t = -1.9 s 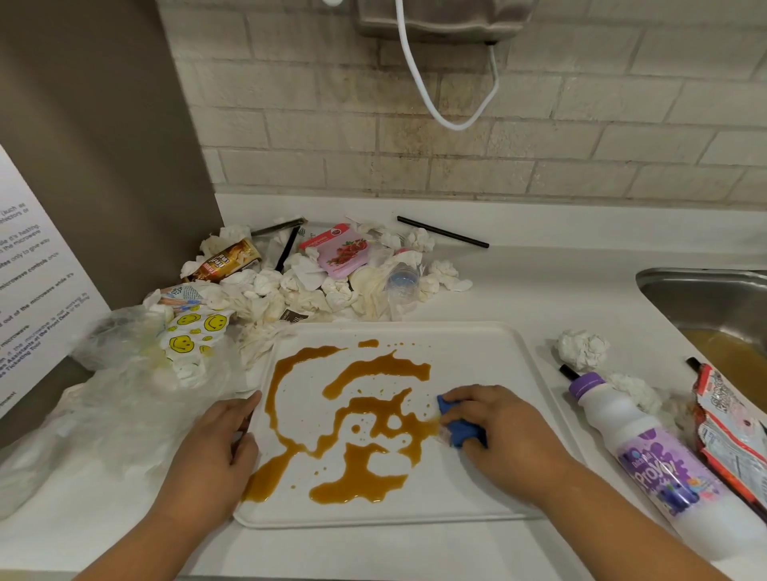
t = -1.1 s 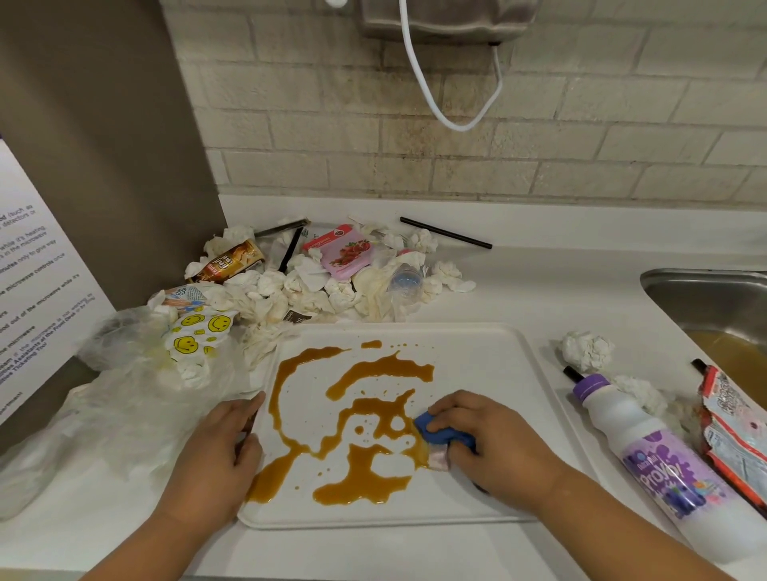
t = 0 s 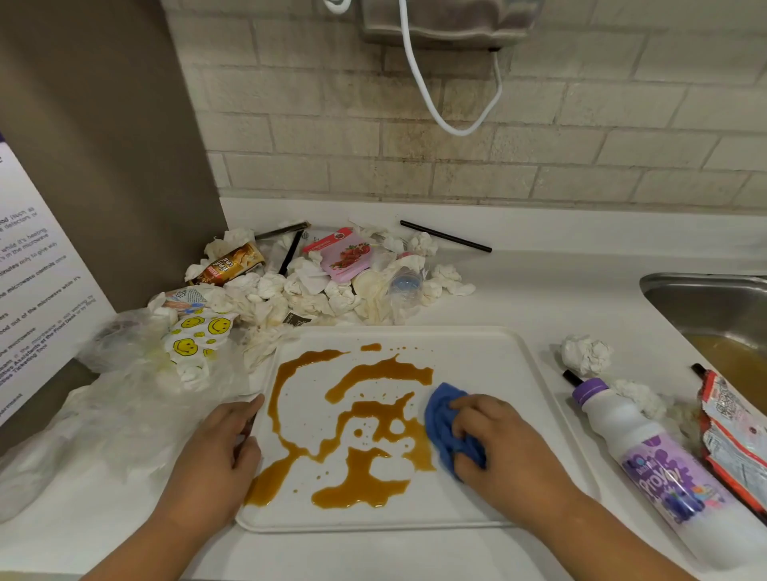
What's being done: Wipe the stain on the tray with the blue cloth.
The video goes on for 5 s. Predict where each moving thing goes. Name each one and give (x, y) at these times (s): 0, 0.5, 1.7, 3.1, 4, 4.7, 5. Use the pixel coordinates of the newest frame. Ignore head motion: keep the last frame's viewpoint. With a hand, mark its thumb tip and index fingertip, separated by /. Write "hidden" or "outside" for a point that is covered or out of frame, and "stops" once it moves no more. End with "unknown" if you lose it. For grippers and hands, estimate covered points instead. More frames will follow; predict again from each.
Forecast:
blue cloth: (455, 431) (438, 442) (412, 447) (419, 412) (409, 426) (391, 442) (377, 442)
right hand: (455, 455)/(455, 446) (425, 468)/(418, 447) (402, 466)/(395, 460) (406, 404)/(395, 395) (399, 419)/(383, 416) (379, 440)/(363, 426) (369, 437)/(350, 422)

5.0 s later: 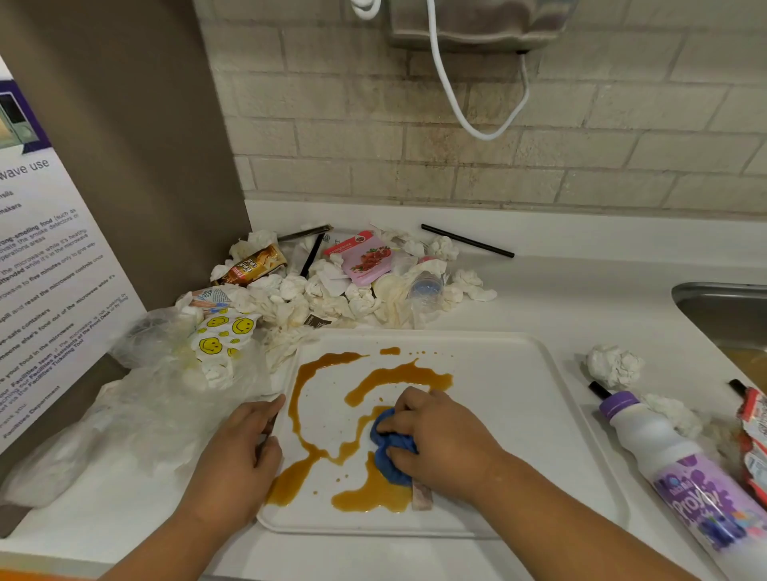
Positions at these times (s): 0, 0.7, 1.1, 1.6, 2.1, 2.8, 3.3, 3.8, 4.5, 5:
blue cloth: (397, 448) (405, 461) (410, 461) (399, 468) (412, 474) (397, 483) (394, 485) (369, 496) (362, 497) (348, 495)
right hand: (389, 442)/(369, 427) (399, 461)/(373, 453) (406, 448)/(379, 450) (392, 471)/(365, 460) (403, 476)/(377, 469) (387, 497)/(365, 488) (383, 494)/(358, 479) (356, 506)/(333, 478) (352, 498)/(328, 485) (337, 496)/(310, 479)

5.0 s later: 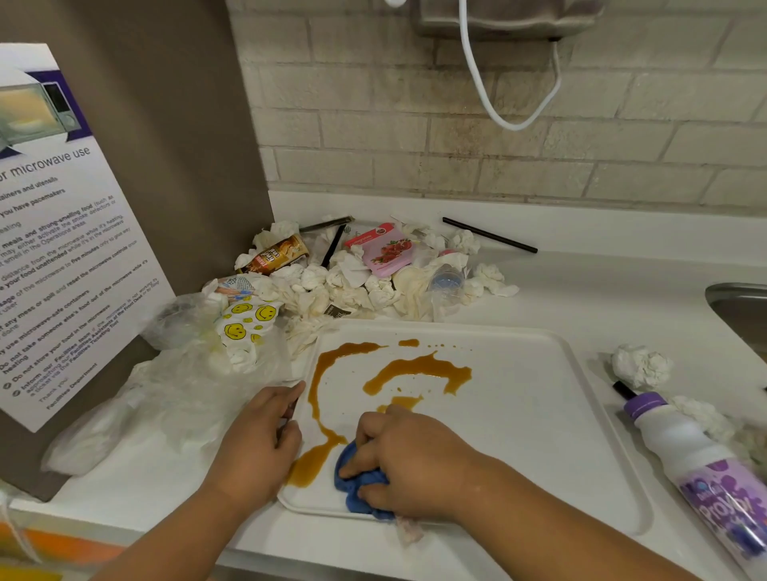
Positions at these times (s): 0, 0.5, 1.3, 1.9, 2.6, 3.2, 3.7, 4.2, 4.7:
blue cloth: (366, 480) (458, 436) (533, 390) (455, 474) (458, 470) (475, 501) (416, 496) (365, 489) (388, 489)
right hand: (355, 481)/(329, 463) (449, 440)/(429, 429) (544, 381)/(506, 344) (438, 468)/(409, 447) (444, 464)/(414, 460) (462, 493)/(431, 502) (402, 495)/(370, 498) (360, 492)/(321, 489) (388, 497)/(349, 493)

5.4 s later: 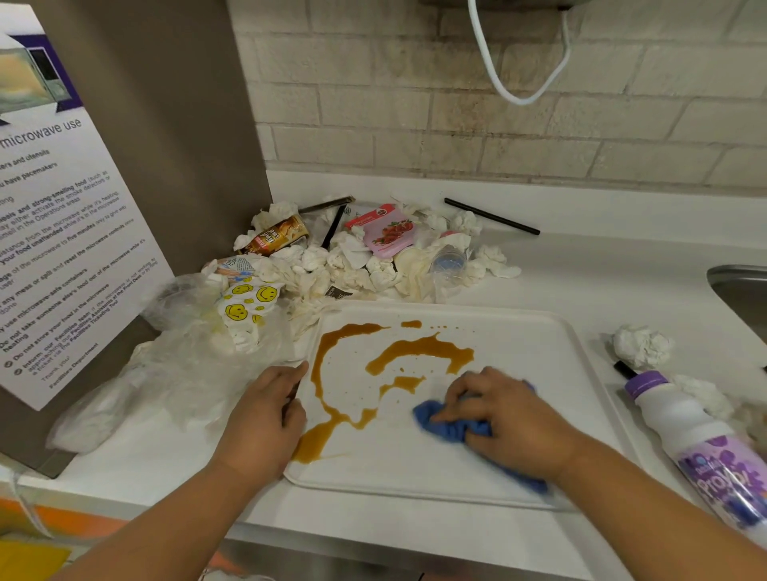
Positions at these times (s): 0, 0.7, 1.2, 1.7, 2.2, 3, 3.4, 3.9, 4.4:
blue cloth: (470, 431) (436, 428) (377, 461) (404, 422) (412, 418) (440, 403) (435, 400) (453, 418) (497, 396)
left hand: (292, 399)/(306, 361) (295, 398)/(304, 360) (292, 398)/(304, 360) (292, 399)/(305, 360) (295, 396)/(305, 358) (294, 398)/(306, 358) (295, 397)/(306, 357) (295, 398)/(306, 361) (306, 345)/(317, 321)
right hand: (464, 431)/(433, 420) (429, 435)/(398, 426) (377, 470)/(343, 471) (396, 424)/(369, 420) (400, 418)/(370, 412) (424, 396)/(402, 383) (419, 393)/(397, 377) (443, 417)/(417, 408) (485, 392)/(463, 378)

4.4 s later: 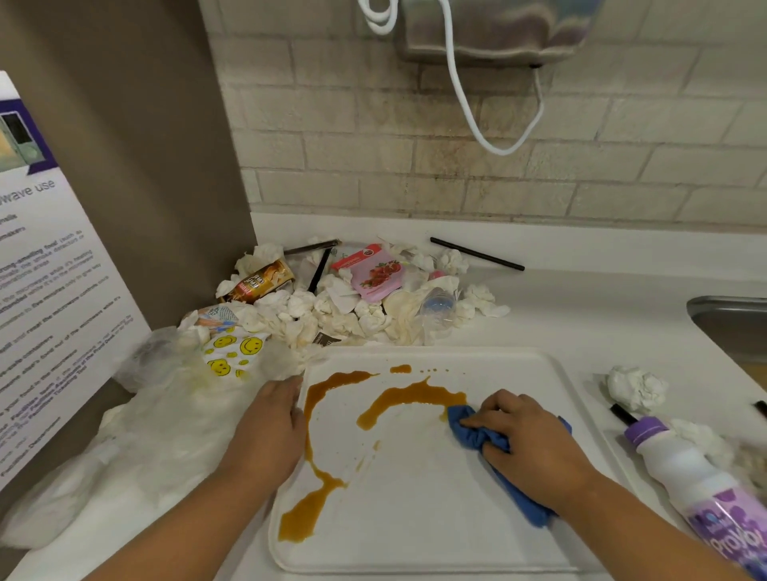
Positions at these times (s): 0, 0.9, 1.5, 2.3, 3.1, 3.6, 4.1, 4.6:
blue cloth: (496, 449) (473, 405) (459, 395) (463, 422) (483, 425) (510, 403) (470, 442) (459, 450)
left hand: (294, 402)/(305, 373) (302, 384)/(305, 354) stops
right hand: (484, 445)/(460, 431) (465, 392)/(445, 375) (452, 381)/(426, 369) (457, 412)/(430, 401) (495, 382)/(467, 383) (477, 390)/(478, 375) (449, 408)/(451, 399) (423, 422)/(453, 406)

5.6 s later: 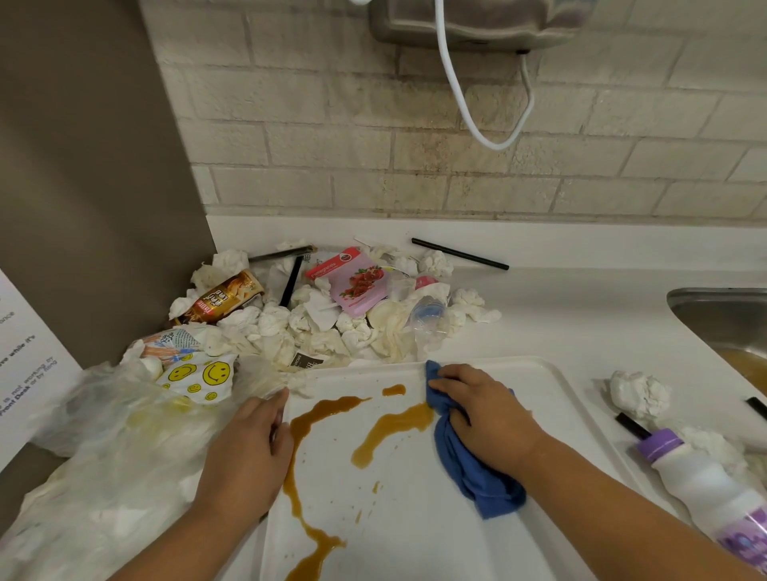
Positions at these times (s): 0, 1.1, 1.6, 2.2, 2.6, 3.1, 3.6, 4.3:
blue cloth: (467, 447) (479, 468) (476, 478) (532, 386) (476, 432) (459, 419) (480, 381) (456, 381)
right hand: (453, 406)/(430, 383) (455, 423)/(426, 402) (458, 435)/(427, 411) (536, 341)/(521, 327) (447, 453)/(445, 405) (446, 424)/(434, 395) (479, 395)/(480, 377) (460, 391)/(448, 374)

